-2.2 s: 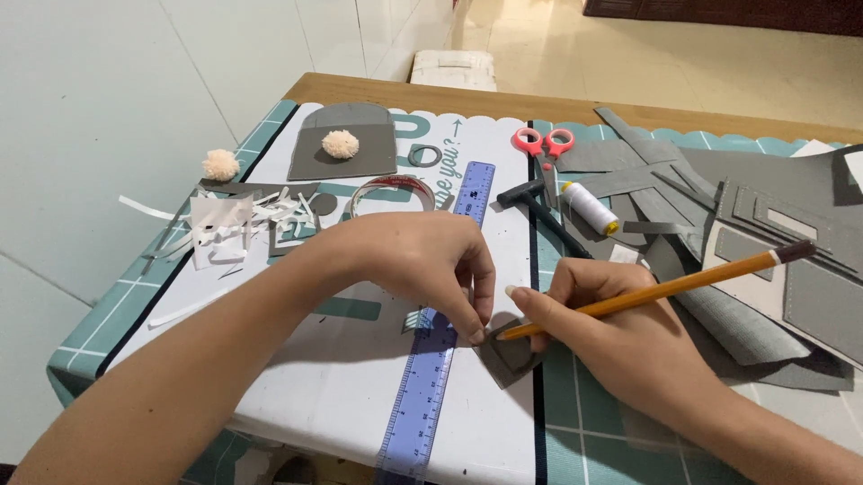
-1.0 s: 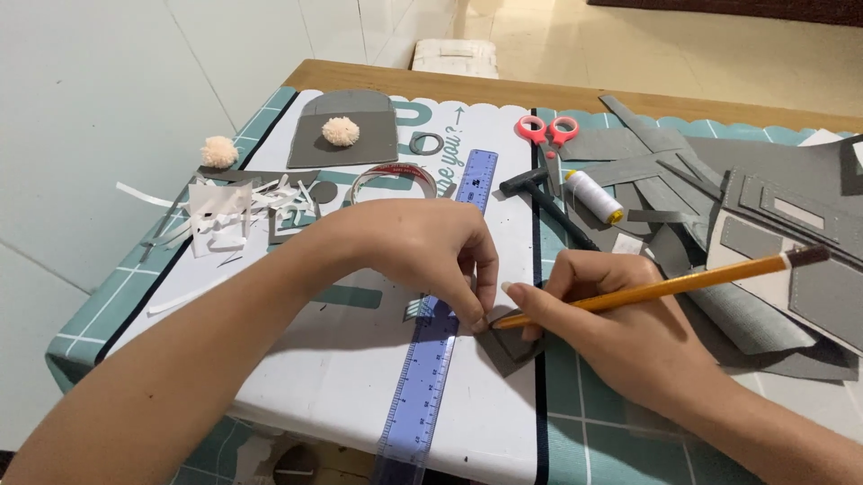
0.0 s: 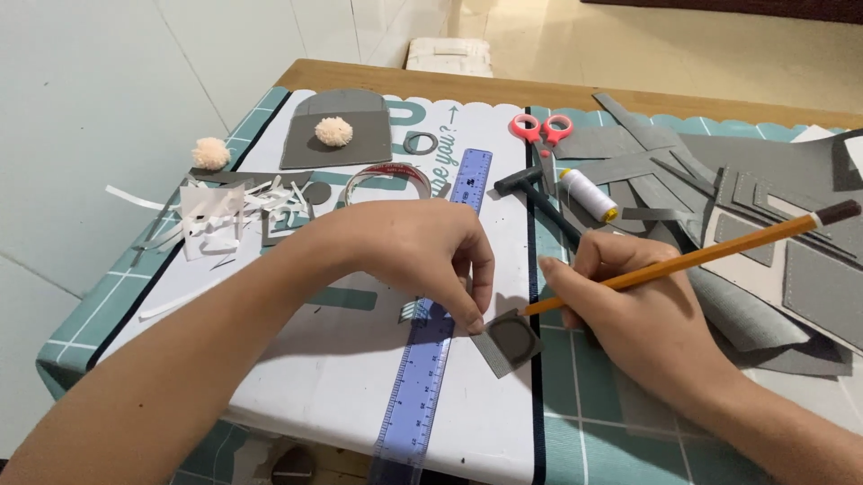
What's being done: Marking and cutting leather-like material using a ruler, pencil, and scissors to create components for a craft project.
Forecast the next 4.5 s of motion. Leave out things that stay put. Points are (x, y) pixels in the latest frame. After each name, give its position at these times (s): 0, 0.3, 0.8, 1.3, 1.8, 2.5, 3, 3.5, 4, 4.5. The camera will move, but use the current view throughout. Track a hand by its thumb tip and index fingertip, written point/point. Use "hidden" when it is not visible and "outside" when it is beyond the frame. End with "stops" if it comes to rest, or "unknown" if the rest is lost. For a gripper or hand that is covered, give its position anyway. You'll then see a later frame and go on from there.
orange pencil: (690, 260) (679, 274) (673, 265) (711, 251) (708, 231) (637, 238) (578, 279) (486, 321) stops
small gray square with a pencil outline: (507, 342) (507, 341) (508, 340) (507, 345) (516, 265) (540, 238) (513, 178) (482, 138) (466, 130) (468, 124)
left hand: (480, 330)/(468, 322) (477, 327)/(468, 320) (480, 329)/(469, 321) (486, 355)/(509, 323) (489, 274)/(506, 265) (532, 244)/(549, 233) (521, 182)/(528, 165) (480, 147)/(475, 124) (471, 143)/(465, 120) (468, 130)/(464, 111)
right hand: (543, 261)/(573, 311) (521, 271)/(561, 315) (528, 275)/(581, 317) (598, 216)/(607, 297) (619, 197)/(636, 284) (564, 227)/(562, 261) (552, 248)/(541, 209) (590, 221)/(563, 209) (599, 121)/(566, 122) (573, 143)/(547, 124)

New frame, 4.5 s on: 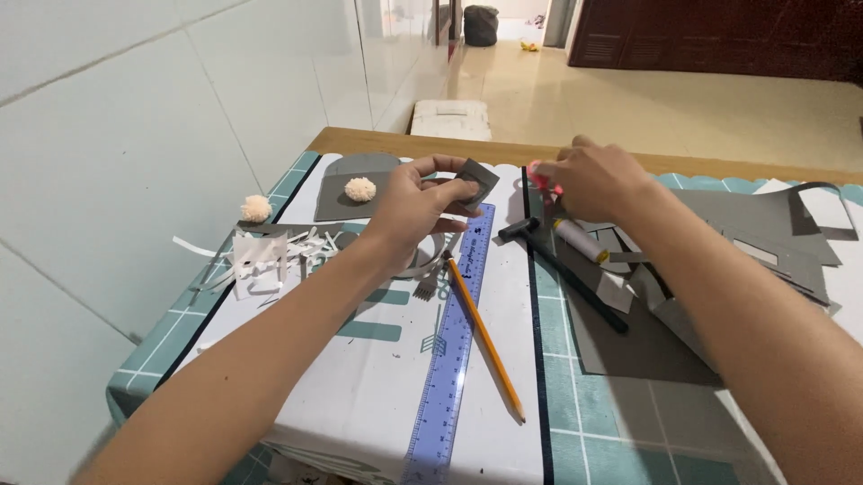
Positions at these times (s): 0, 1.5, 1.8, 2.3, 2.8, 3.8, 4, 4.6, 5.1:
small gray square with a pencil outline: (476, 183) (577, 190) (569, 194) (575, 212) (539, 173) (428, 103) (411, 102) (423, 112) (421, 110)
red-handled scissors: (543, 182) (592, 261) (603, 258) (602, 280) (631, 274) (620, 265) (576, 191) (576, 210) (576, 210)
small black hammer: (562, 272) (562, 272) (562, 272) (562, 272) (562, 272) (541, 250) (545, 256) stops
left hand: (477, 189)/(473, 173) (561, 179)/(566, 178) (574, 180)/(560, 176) (577, 203)/(574, 202) (546, 182)/(527, 167) (434, 107)/(428, 106) (420, 101)/(415, 107) (428, 111)/(424, 116) (427, 108)/(427, 113)
right hand: (565, 195)/(542, 179) (588, 245)/(553, 293) (617, 245)/(563, 265) (589, 300)/(581, 293) (589, 270)/(584, 261) (563, 274)/(558, 225) (575, 210)/(568, 166) (582, 185)/(579, 162) (784, 353)/(732, 256)

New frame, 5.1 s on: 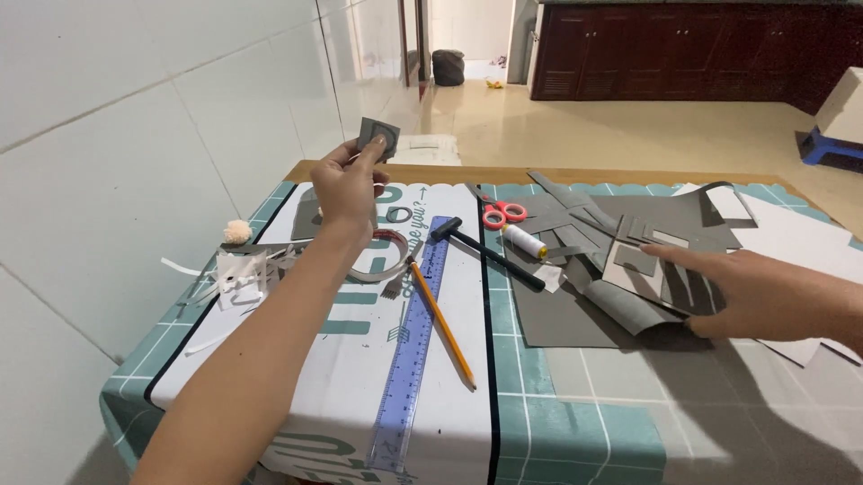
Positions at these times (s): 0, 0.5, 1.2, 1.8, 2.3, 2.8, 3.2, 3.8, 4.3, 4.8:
small gray square with a pencil outline: (378, 139) (361, 132) (406, 147) (434, 165) (445, 169) (448, 164) (479, 188) (489, 194) (491, 203) (493, 207)
orange-handled scissors: hidden (659, 265) (653, 280) (615, 298) (638, 280) (529, 262) stops
gray wallet panel with pockets: (658, 263) (661, 229) (653, 242) (661, 249) stops
left hand: (382, 137)/(383, 141) (364, 129)/(365, 135) (408, 150)/(411, 146) (435, 168)/(438, 166) (448, 174)/(449, 172) (452, 174)/(452, 163) (483, 194)/(492, 200) (485, 198)/(495, 202) (493, 207)/(506, 207) (495, 209)/(505, 212)
right hand: (693, 322)/(646, 246) (722, 225)/(650, 206) (651, 288)/(667, 288) (633, 305)/(627, 288) (650, 285)/(651, 295) (514, 258)/(495, 274) (505, 270)/(499, 279) stops

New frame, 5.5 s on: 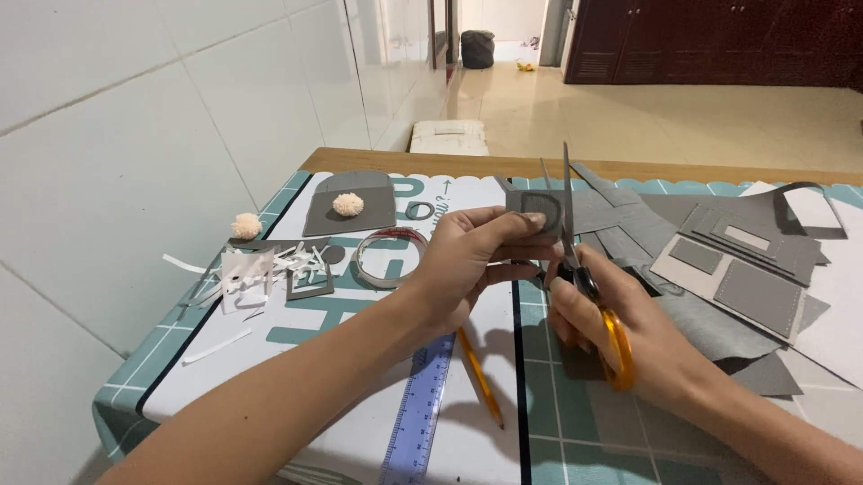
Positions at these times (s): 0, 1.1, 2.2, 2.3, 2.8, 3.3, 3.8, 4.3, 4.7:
small gray square with a pencil outline: (534, 216) (533, 212) (519, 336) (519, 357) (524, 362) stops
orange-handled scissors: (584, 283) (579, 276) (774, 185) (787, 196) (794, 226) (722, 270) (697, 240) (765, 164) (762, 166)
gray wallet panel with pockets: (734, 265) (734, 265) (734, 265) (734, 265) (726, 297) (698, 297) (699, 300) (643, 220) (634, 198)
left hand: (539, 218)/(549, 226) (536, 218)/(548, 219) (527, 338)/(496, 338) (524, 350)/(512, 340) (547, 277)/(547, 277) (571, 276)/(540, 300) (594, 250)/(578, 284) (555, 180)/(552, 181) (522, 167)/(514, 171)
right hand: (553, 284)/(545, 296) (546, 281)/(532, 278) (756, 217)/(788, 207) (761, 227)/(804, 218) (723, 270)/(793, 239) (673, 289)/(689, 264) (659, 263)/(671, 242) (723, 152)/(743, 121) (688, 186)/(733, 150)

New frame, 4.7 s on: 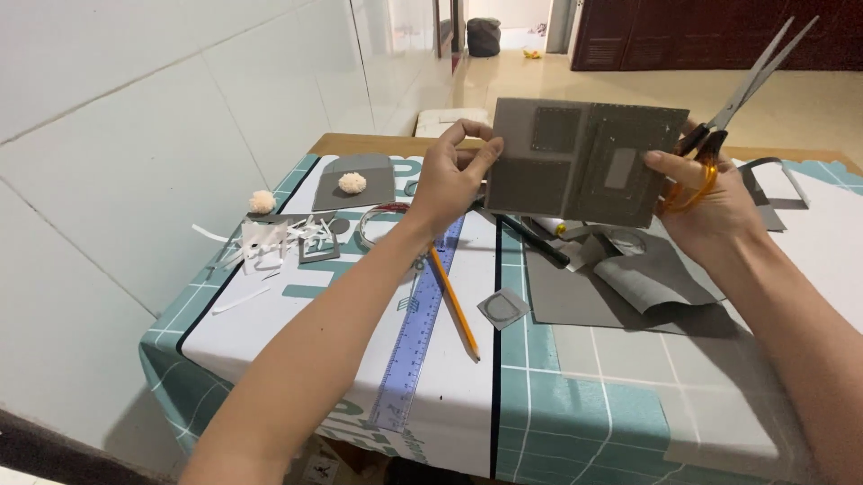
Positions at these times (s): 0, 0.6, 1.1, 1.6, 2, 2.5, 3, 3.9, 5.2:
small gray square with a pencil outline: (502, 309) (502, 309) (502, 309) (502, 309) (502, 309) (502, 309) (498, 311) (524, 136) (538, 153)
orange-handled scissors: (709, 137) (663, 158) (665, 157) (668, 154) (663, 155) (678, 148) (670, 147) (581, 201) (575, 205)
gray wallet panel with pockets: (585, 162) (566, 180) (567, 182) (568, 182) (564, 181) (568, 182) (607, 245) stops
left hand: (501, 141)/(495, 146) (510, 148)/(514, 149) (511, 168)/(509, 145) (494, 157)/(509, 155) (515, 162)/(512, 169) (508, 166)/(515, 158) (496, 328)/(507, 300) (517, 128)/(517, 126) (537, 160)/(542, 149)
right hand: (648, 157)/(686, 124) (614, 180)/(622, 164) (615, 180)/(624, 166) (617, 176)/(633, 169) (615, 178)/(637, 171) (625, 166)/(650, 150) (654, 170)/(687, 139) (552, 208)/(543, 205) (541, 209)/(537, 215)

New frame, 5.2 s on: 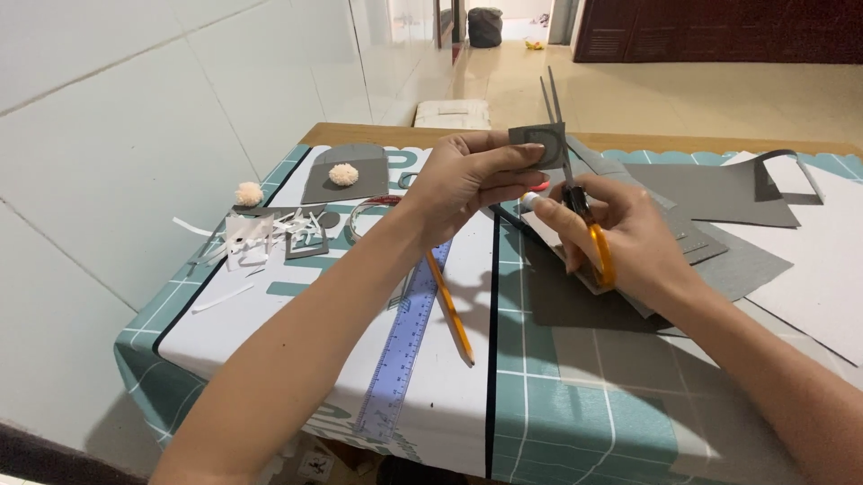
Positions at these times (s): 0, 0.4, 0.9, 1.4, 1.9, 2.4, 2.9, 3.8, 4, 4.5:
small gray square with a pencil outline: (537, 145) (532, 143) (529, 145) (530, 144) (526, 140) (521, 138) (530, 145) (550, 132) (545, 136) (537, 144)
orange-handled scissors: (576, 202) (581, 199) (577, 202) (581, 198) (582, 197) (581, 202) (582, 202) (598, 190) (594, 192) (584, 202)
left hand: (535, 153)/(541, 141) (529, 144)/(535, 137) (530, 139)/(535, 138) (531, 141)/(536, 136) (529, 138)/(534, 132) (529, 135)/(534, 132) (537, 148)/(540, 138) (367, 160)/(345, 147) (360, 176)/(349, 165) (420, 160)/(433, 149)
right hand: (539, 206)/(536, 212) (544, 215)/(550, 212) (538, 217)/(545, 214) (547, 219)/(554, 213) (548, 224)/(552, 212) (549, 218)/(552, 216) (546, 220)/(551, 215) (557, 195)/(586, 219) (554, 206)/(571, 203) (546, 211)/(563, 214)

